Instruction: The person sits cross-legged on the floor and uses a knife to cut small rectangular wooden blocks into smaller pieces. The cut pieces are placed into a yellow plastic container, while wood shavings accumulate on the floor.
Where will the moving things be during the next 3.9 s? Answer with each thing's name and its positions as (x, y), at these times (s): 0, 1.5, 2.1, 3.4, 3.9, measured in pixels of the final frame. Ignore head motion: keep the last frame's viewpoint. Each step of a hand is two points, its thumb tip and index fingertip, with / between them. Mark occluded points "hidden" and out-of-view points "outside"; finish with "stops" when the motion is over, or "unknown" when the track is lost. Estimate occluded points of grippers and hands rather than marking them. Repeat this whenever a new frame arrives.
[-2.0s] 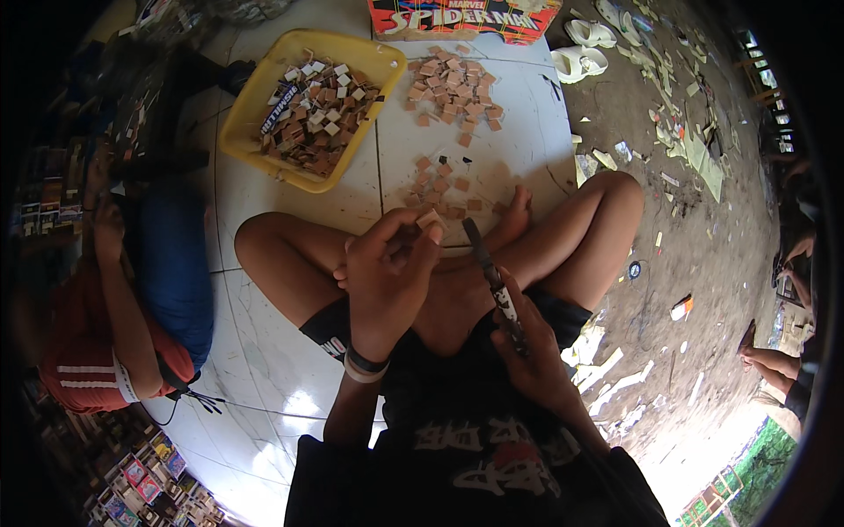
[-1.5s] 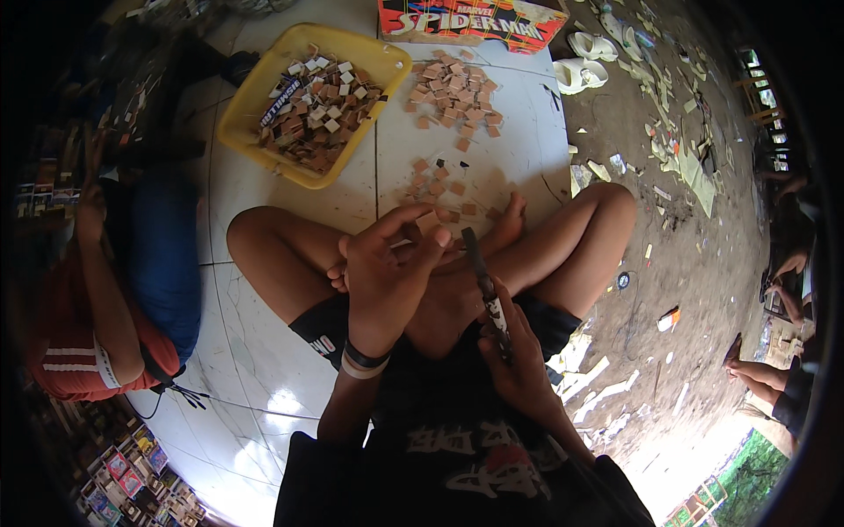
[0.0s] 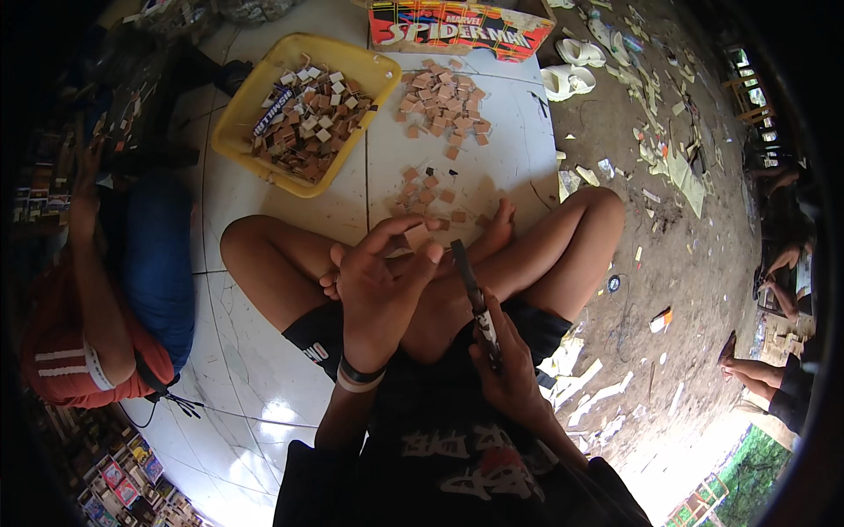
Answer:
metal pliers with worn handles: (479, 304) (490, 309) (487, 301) (518, 280) (505, 271)
small brown square piece: (418, 237) (456, 242) (460, 244) hidden hidden
left hand: (438, 250)/(428, 216) (452, 250)/(450, 229) (454, 255)/(455, 235) (408, 210)/(398, 205) (415, 217)/(415, 205)
right hand: (474, 345)/(487, 289) (495, 371)/(484, 320) (489, 367)/(481, 316) (503, 314)/(505, 296) (489, 314)/(491, 296)

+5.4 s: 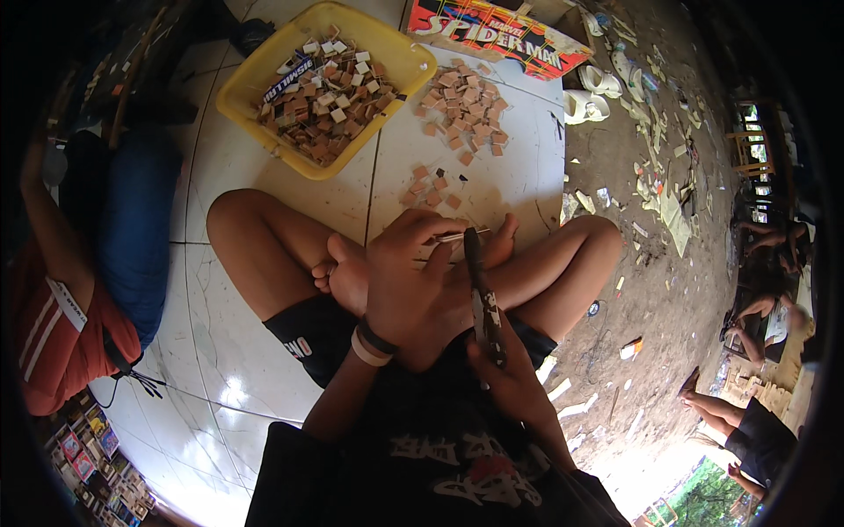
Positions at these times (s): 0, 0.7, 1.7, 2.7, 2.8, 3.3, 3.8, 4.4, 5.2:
metal pliers with worn handles: (484, 295) (504, 271) (486, 290) (484, 310) (485, 312) (484, 308) (486, 307) (482, 311) (524, 301)
small brown square piece: (446, 237) (424, 214) (428, 218) (438, 225) (444, 231) (460, 247) (463, 249) (461, 258) hidden
left hand: (448, 245)/(456, 227) (426, 224)/(424, 207) (430, 228)/(427, 208) (436, 230)/(436, 212) (442, 238)/(442, 220) (459, 250)/(462, 238) (458, 254)/(459, 238) (453, 264)/(460, 249) (484, 195)/(492, 182)
right hand: (471, 351)/(479, 307) (492, 318)/(514, 262) (482, 344)/(491, 287) (482, 360)/(476, 321) (480, 358)/(481, 314) (486, 365)/(485, 311) (485, 369)/(483, 312) (458, 362)/(454, 345) (507, 330)/(507, 314)

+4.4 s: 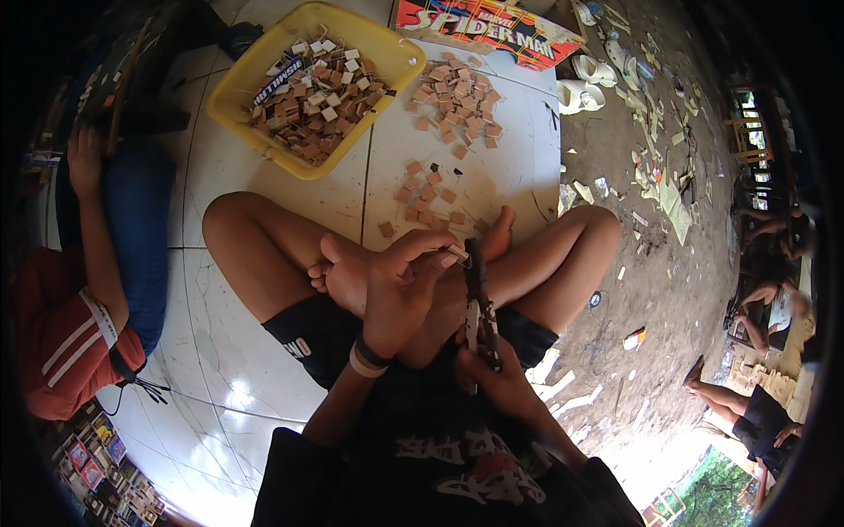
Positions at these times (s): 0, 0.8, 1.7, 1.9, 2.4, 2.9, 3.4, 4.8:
metal pliers with worn handles: (480, 306) (522, 294) (492, 291) (492, 293) (488, 295) (492, 280) (497, 296) (492, 305)
small brown square piece: hidden hidden (466, 224) (468, 229) (465, 228) (452, 222) (441, 217) (463, 220)
left hand: (448, 259)/(455, 243) (479, 188)/(487, 175) (466, 232)/(457, 216) (470, 238)/(458, 221) (469, 236)/(463, 213) (451, 229)/(444, 204) (445, 223)/(441, 201) (457, 223)/(455, 211)
right hand: (458, 357)/(453, 340) (506, 324)/(506, 307) (479, 342)/(486, 303) (480, 344)/(486, 305) (473, 350)/(483, 298) (487, 323)/(518, 265) (492, 340)/(508, 282) (486, 358)/(482, 313)

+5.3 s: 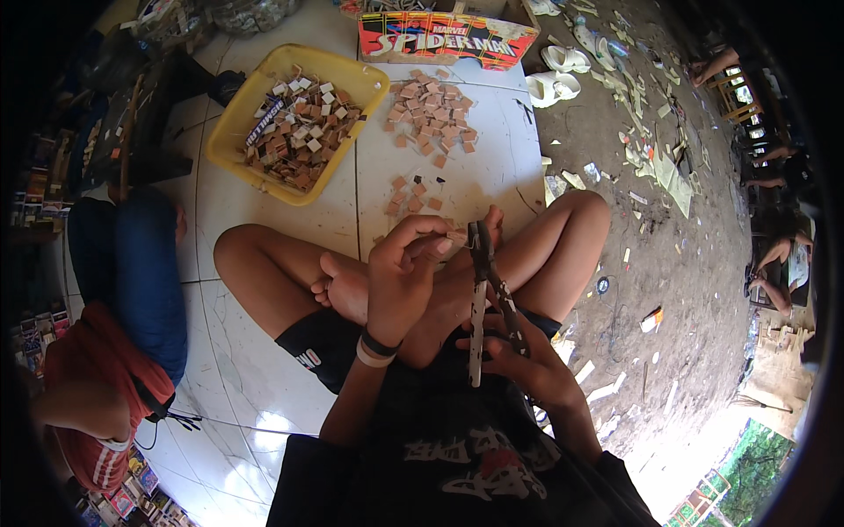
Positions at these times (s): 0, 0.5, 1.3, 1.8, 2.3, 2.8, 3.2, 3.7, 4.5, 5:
metal pliers with worn handles: (487, 290) (488, 289) (481, 295) (508, 279) (502, 281) (482, 277) (484, 278) (480, 281) (480, 279) (472, 277)
left hand: (446, 242)/(445, 227) (455, 244)/(450, 230) (443, 251)/(445, 238) (441, 210)/(436, 198) (397, 185)/(396, 181) (440, 229)/(445, 214) (442, 233)/(450, 217) (440, 234)/(447, 218) (438, 234)/(445, 217) (441, 229)/(436, 210)
right hand: (489, 344)/(486, 296) (485, 348)/(481, 302) (460, 341)/(464, 327) (493, 309)/(494, 298) (487, 314)/(487, 301) (476, 320)/(483, 283) (479, 323)/(485, 282) (475, 324)/(483, 283) (475, 324)/(483, 282) (467, 325)/(479, 263)

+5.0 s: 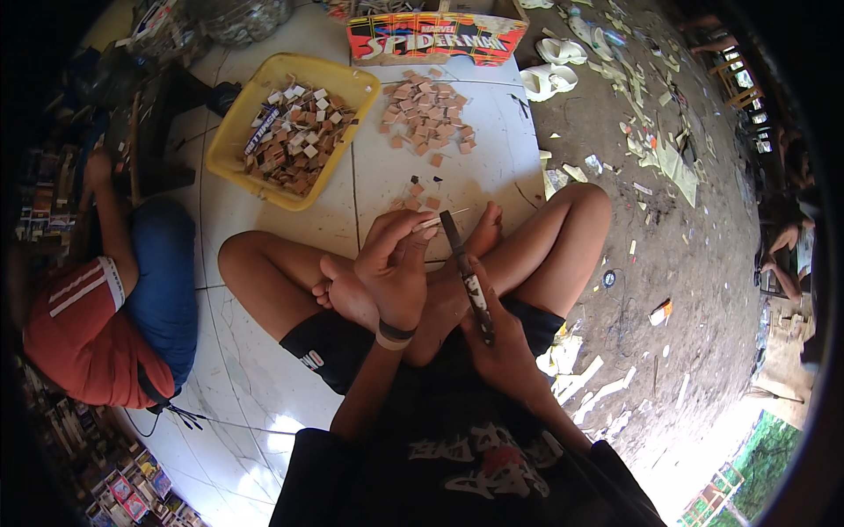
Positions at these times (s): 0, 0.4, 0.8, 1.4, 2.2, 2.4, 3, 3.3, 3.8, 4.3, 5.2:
metal pliers with worn handles: (468, 274) (460, 266) (483, 274) (476, 278) (469, 298) (482, 294) (478, 286) (479, 284) (479, 283) (470, 276) (493, 268)
small brown square piece: (429, 223) (421, 217) (407, 209) (413, 216) (424, 216) (425, 218) (444, 235) (445, 236) (443, 238) (438, 241) hidden
left hand: (434, 227)/(428, 209) (424, 223)/(419, 208) (408, 215)/(409, 205) (420, 219)/(418, 206) (415, 220)/(424, 211) (424, 223)/(423, 210) (446, 244)/(443, 225) (445, 244)/(442, 226) (443, 242)/(440, 225) (436, 248)/(437, 232) (415, 189)/(417, 186)
right hand: (465, 323)/(474, 261) (480, 306)/(482, 245) (488, 318)/(489, 260) (479, 321)/(484, 261) (477, 349)/(461, 302) (478, 333)/(485, 284) (479, 337)/(476, 286) (478, 337)/(476, 285) (474, 336)/(472, 292) (467, 311)/(477, 291) (481, 305)/(491, 276)

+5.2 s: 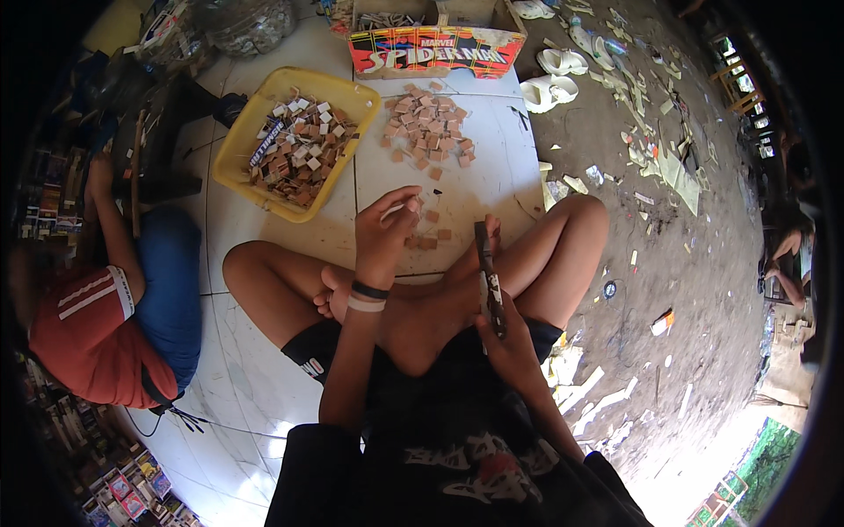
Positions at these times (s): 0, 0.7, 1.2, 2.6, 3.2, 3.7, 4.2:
metal pliers with worn handles: (491, 279) (474, 282) (487, 265) (461, 277) (456, 272) (470, 265) (461, 275)
small brown square piece: (414, 202) (415, 217) (432, 231) (426, 225) (418, 221) (397, 214) (406, 209)
left hand: (414, 202)/(416, 199) (404, 220)/(400, 214) (428, 235)/(415, 224) (412, 230)/(406, 224) (414, 227)/(409, 212) (397, 228)/(392, 211) (400, 217)/(406, 208)
right hand: (478, 316)/(488, 287) (464, 318)/(472, 292) (475, 305)/(481, 283) (459, 320)/(469, 276) (464, 314)/(471, 255) (473, 307)/(483, 249) (464, 317)/(467, 259)

